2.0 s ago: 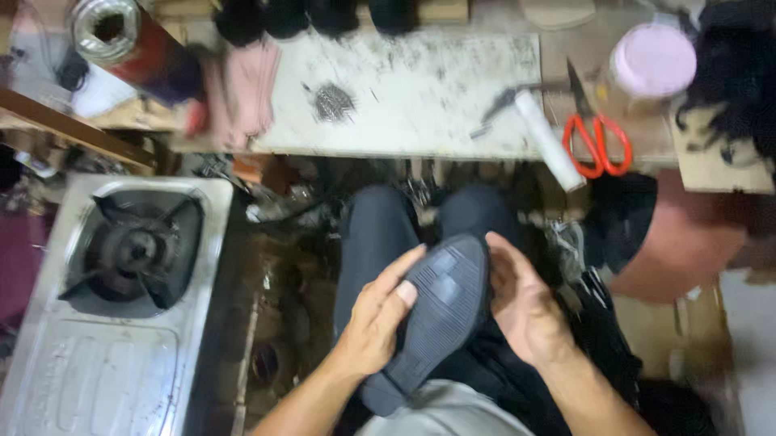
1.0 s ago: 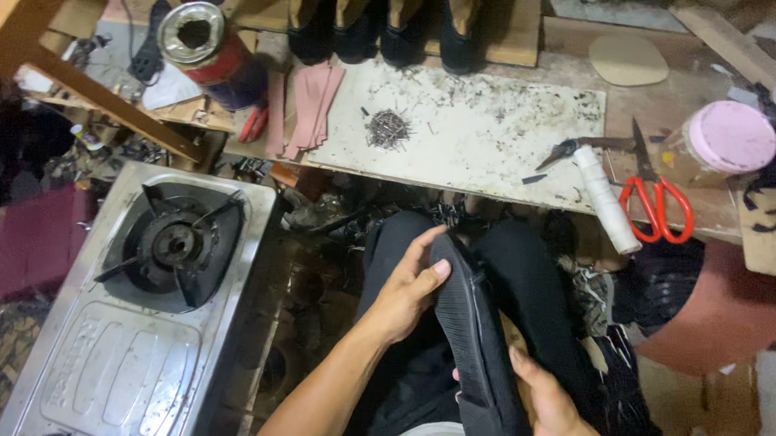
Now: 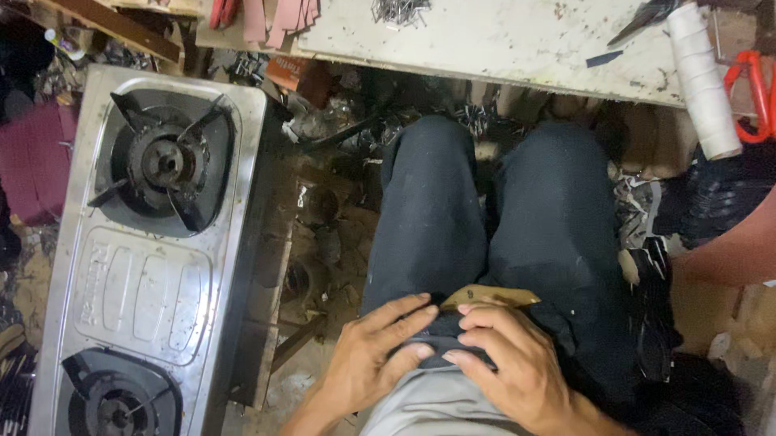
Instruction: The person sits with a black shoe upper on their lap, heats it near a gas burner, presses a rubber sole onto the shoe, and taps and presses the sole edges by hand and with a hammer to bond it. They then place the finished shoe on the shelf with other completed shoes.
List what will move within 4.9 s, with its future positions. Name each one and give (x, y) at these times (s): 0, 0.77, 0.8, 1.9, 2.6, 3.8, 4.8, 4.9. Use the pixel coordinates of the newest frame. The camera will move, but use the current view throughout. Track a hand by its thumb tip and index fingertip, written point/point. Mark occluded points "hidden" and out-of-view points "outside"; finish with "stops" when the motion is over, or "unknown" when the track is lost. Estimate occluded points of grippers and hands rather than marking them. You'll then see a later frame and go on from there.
black shoe on wooden last: (458, 325) (459, 337) (459, 334) (485, 306) (494, 299) (506, 290) (583, 352) (607, 385)
hammer with white-wrapped handle: (692, 42) (692, 42) (692, 42) (611, 306) (603, 323) (599, 254) (735, 356) (690, 361)
left hand: (427, 355)/(432, 313) (407, 330)/(416, 293) (402, 323)/(412, 283) (491, 195)/(507, 194) (522, 206)/(519, 208) (554, 240)/(532, 198) (595, 403)/(631, 261) (618, 435)/(648, 285)
right hand: (451, 357)/(463, 341) (498, 385)/(487, 303) (499, 383)/(490, 300) (589, 283)/(573, 245) (553, 296)/(550, 278) (571, 217)/(555, 224) (659, 334)/(644, 290) (628, 353)/(637, 291)

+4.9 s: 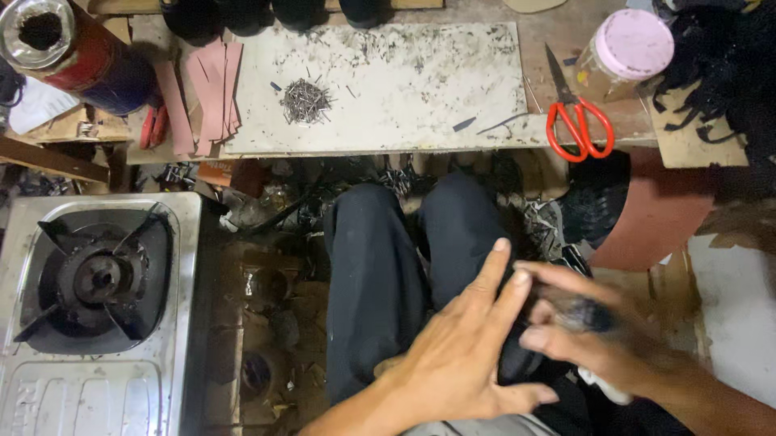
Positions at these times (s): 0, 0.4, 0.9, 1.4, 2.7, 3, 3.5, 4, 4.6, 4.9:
black shoe on wooden last: (515, 357) (481, 289) (428, 272) (428, 261) (429, 268) (441, 296) (449, 309) (442, 297) (446, 288) (444, 286)
hammer with white-wrapped handle: (582, 327) (592, 347) (531, 401) (529, 361) (514, 292) (546, 313) (536, 304) (534, 310) (533, 281) (531, 294)
left hand: (540, 399)/(513, 271) (449, 330)/(481, 312) (408, 271)/(457, 283) (411, 275)/(436, 267) (418, 291)/(437, 277) (394, 285)/(405, 246) (438, 255)/(436, 237) (440, 248)/(435, 235) (447, 246)/(441, 233) (450, 255)/(444, 240)
right hand: (540, 335)/(532, 284) (540, 345)/(559, 292) (485, 381)/(491, 353) (482, 349)/(488, 328) (488, 275)/(477, 278) (519, 307)/(497, 303) (506, 288)/(491, 289) (491, 307)/(485, 296) (496, 279)/(490, 278) (502, 288)/(499, 290)

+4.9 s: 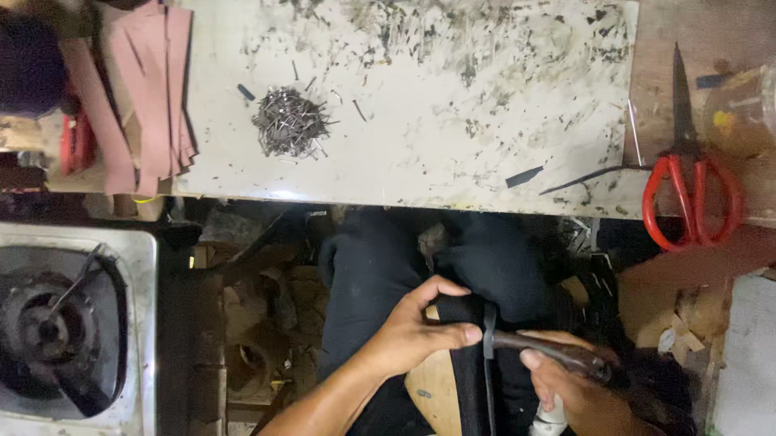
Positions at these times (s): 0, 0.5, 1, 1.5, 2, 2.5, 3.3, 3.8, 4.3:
black shoe on wooden last: (461, 375) (462, 370) (442, 382) outside outside (450, 396) (447, 383) (449, 376) outside
hammer with white-wrapped handle: (560, 366) (555, 335) (515, 378) (530, 392) (530, 392) (524, 397) (575, 369) (577, 349) outside
left hand: (473, 335)/(467, 304) (473, 332)/(465, 300) (427, 345)/(425, 304) outside outside (455, 355)/(466, 305) (467, 349)/(468, 323) (468, 341)/(468, 317) outside/(439, 388)
right hand: (527, 354)/(522, 348) (524, 326)/(518, 333) (522, 400)/(511, 362) outside/(503, 433) outside/(495, 429) (536, 429)/(520, 387) (524, 363)/(513, 344) (527, 348)/(512, 342) outside/(506, 388)

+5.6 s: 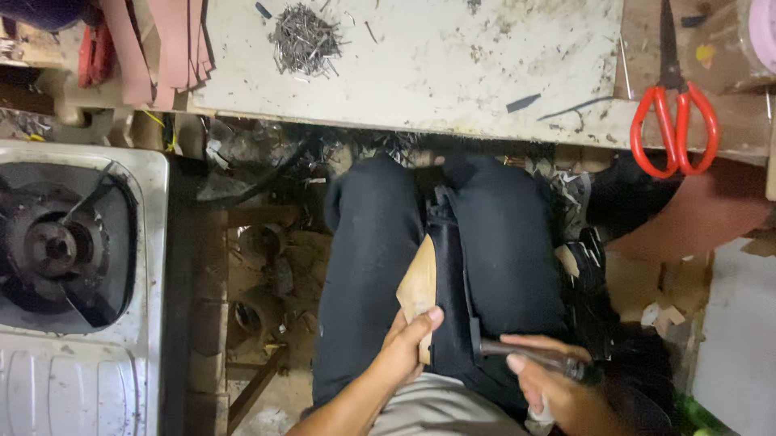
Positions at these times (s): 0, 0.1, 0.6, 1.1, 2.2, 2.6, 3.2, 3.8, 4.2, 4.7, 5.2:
black shoe on wooden last: (444, 291) (445, 291) (445, 287) (444, 296) (442, 228) (444, 223) (444, 227) (445, 223) (442, 222) (447, 219) (452, 225)
hammer with white-wrapped handle: (546, 367) (544, 364) (544, 332) (525, 278) (477, 300) (509, 308) (595, 339) (479, 282) (513, 282) (607, 345) (541, 259)
left hand: (433, 313)/(436, 287) (434, 315)/(437, 289) (433, 310)/(435, 290) (432, 319)/(444, 292) (378, 220)/(378, 196) (379, 214)/(378, 193) (378, 214)/(379, 192) (378, 218)/(376, 194) (396, 230)/(381, 176) (413, 220)/(426, 171) (437, 261)/(433, 192)
right hand: (514, 358)/(502, 338) (508, 360)/(497, 345) (495, 314)/(487, 307) (496, 245)/(495, 251) (460, 308)/(471, 289) (481, 309)/(482, 286) (544, 328)/(546, 317) (483, 297)/(493, 272) (502, 289)/(517, 278) (537, 311)/(546, 312) (513, 276)/(535, 268)

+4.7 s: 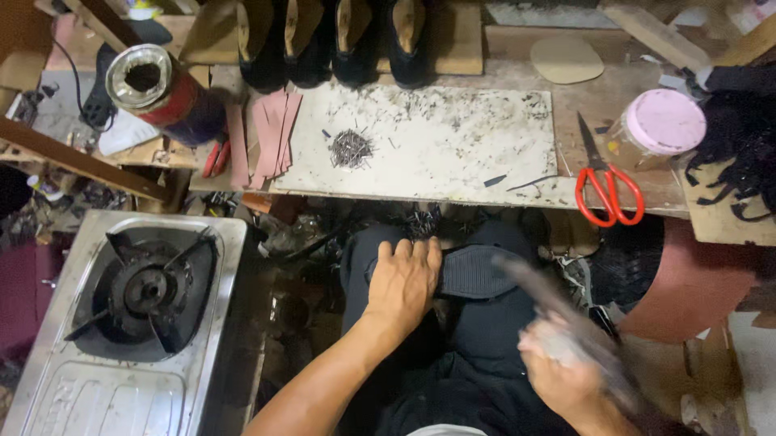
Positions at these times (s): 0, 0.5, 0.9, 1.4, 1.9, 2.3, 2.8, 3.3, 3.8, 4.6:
black shoe on wooden last: (449, 272) (453, 277) (461, 277) (459, 273) (459, 271) (461, 284) (465, 288) (462, 263) (460, 261) (444, 244)
hammer with white-wrapped handle: (567, 333) (526, 302) (680, 408) (555, 305) (583, 330) (662, 344) (573, 301) (628, 317) (557, 310) (571, 225)
left hand: (422, 274)/(430, 236) (444, 309)/(436, 251) (448, 305)/(453, 238) (450, 304)/(453, 235) (449, 305)/(450, 234) (439, 284)/(454, 243) (438, 288)/(455, 249) (455, 308)/(454, 232) (449, 304)/(450, 232) (459, 299)/(438, 213)
right hand: (524, 333)/(531, 332) (512, 328)/(530, 321) (610, 358)/(596, 345) (537, 338)/(545, 336) (548, 359)/(547, 332) (604, 365)/(609, 327) (560, 337)/(568, 327) (588, 338)/(584, 324) (535, 344)/(540, 332) (559, 262)/(583, 263)

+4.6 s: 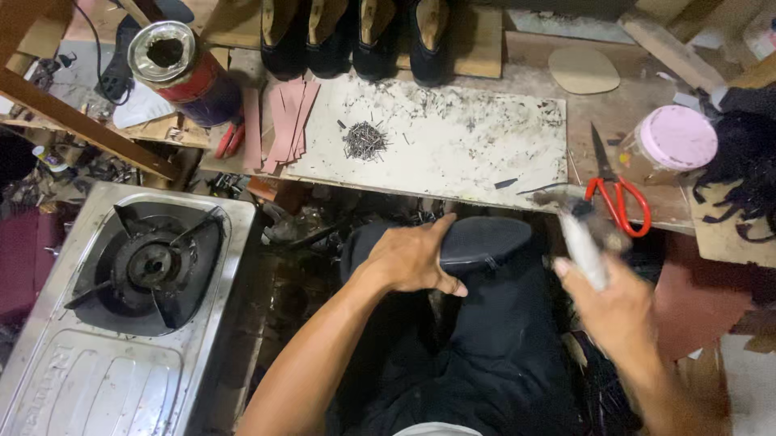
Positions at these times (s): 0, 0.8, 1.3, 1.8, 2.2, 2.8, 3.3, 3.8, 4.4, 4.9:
black shoe on wooden last: (451, 246) (434, 310) (478, 340) (448, 342) (477, 335) (480, 336) (539, 331) (461, 354) (467, 357) (459, 363)
hammer with white-wrapped handle: (577, 236) (556, 174) stops
left hand: (463, 300)/(446, 214) (418, 316)/(442, 281) (417, 319)/(429, 268) (409, 291)/(406, 264) (426, 260)/(452, 273) (426, 264)/(448, 278) (450, 321)/(446, 308) (463, 349)/(460, 298) (471, 352)/(467, 300) (436, 323)/(457, 307)
right hand: (563, 272)/(585, 275) (493, 314)/(501, 251) (511, 370)/(500, 354) (478, 404)/(484, 345) (509, 361)/(490, 322) (515, 341)/(482, 324) (592, 350)/(581, 300) (509, 322)/(491, 297) (509, 329)/(489, 297) (498, 353)/(486, 309)

